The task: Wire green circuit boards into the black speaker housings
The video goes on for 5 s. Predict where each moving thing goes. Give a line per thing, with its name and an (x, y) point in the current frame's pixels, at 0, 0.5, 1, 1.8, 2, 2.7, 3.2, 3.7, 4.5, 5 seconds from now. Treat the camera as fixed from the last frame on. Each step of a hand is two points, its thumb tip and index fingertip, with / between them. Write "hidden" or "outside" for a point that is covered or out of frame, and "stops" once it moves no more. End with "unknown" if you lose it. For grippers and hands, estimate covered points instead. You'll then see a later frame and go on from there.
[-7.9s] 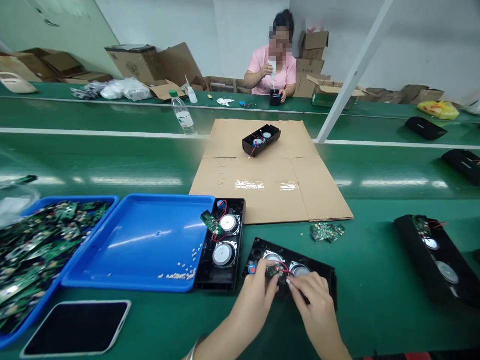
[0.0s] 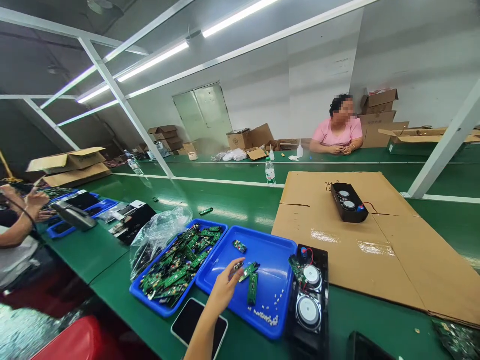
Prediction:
black speaker housing: (371, 349) (371, 349) (371, 349) (371, 349) (371, 349) (371, 349) (371, 349) (371, 349) outside outside
green circuit board: (235, 269) (302, 342) (315, 352) (311, 329) (318, 328) (322, 340) (336, 338) (332, 347) (328, 356) outside
left hand: (245, 266)/(246, 261) (298, 315)/(313, 333) (314, 329)/(333, 330) (328, 340)/(312, 314) (324, 337)/(314, 311) (327, 352)/(327, 330) (331, 357)/(339, 339) (319, 356)/(336, 336) outside/(329, 339) unknown

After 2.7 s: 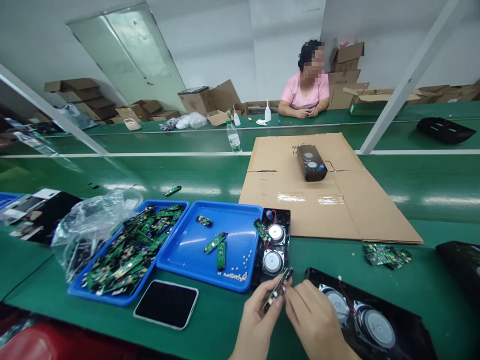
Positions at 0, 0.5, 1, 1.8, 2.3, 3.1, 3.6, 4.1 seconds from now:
green circuit board: (277, 289) (288, 286) (284, 294) (284, 297) (306, 299) (347, 304) (350, 310) (345, 316)
left hand: (282, 297)/(283, 279) (284, 301)/(290, 287) (274, 302)/(286, 286) (277, 309)/(285, 284) unknown
right hand: (289, 293)/(285, 296) (294, 295)/(288, 294) (301, 289)/(297, 288) (337, 294)/(329, 296) (353, 289)/(345, 291) (390, 315)/(374, 310) (382, 322)/(373, 329) (372, 315)/(363, 318)

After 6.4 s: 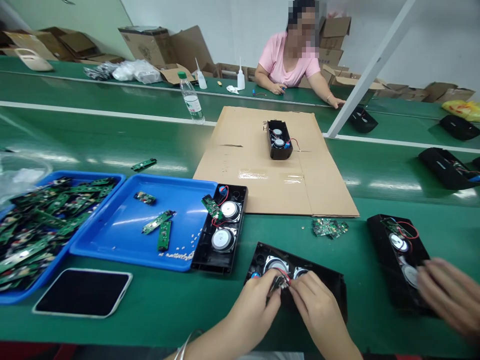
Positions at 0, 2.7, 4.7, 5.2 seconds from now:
black speaker housing: (278, 139) hidden hidden (295, 277)
green circuit board: (143, 165) hidden (143, 158) (148, 267)

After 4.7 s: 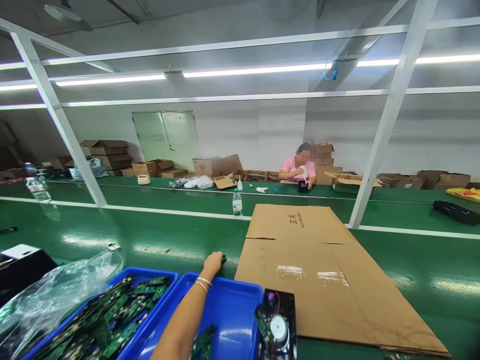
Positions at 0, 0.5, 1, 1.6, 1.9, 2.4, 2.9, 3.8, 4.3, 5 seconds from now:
green circuit board: (222, 259) outside outside outside outside outside outside outside outside outside
left hand: (232, 253)/(230, 254) outside outside outside outside outside outside outside outside outside

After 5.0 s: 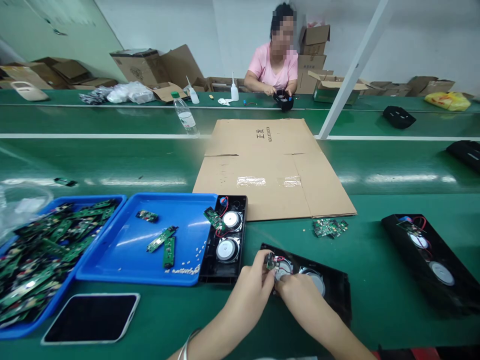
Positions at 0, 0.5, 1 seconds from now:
green circuit board: (271, 263) (284, 268) (286, 271)
left hand: (271, 270)/(274, 258) (285, 279)/(286, 270) (286, 281)/(288, 271)
right hand: (284, 287)/(278, 293) (301, 286)/(296, 291) (301, 285)/(293, 289)

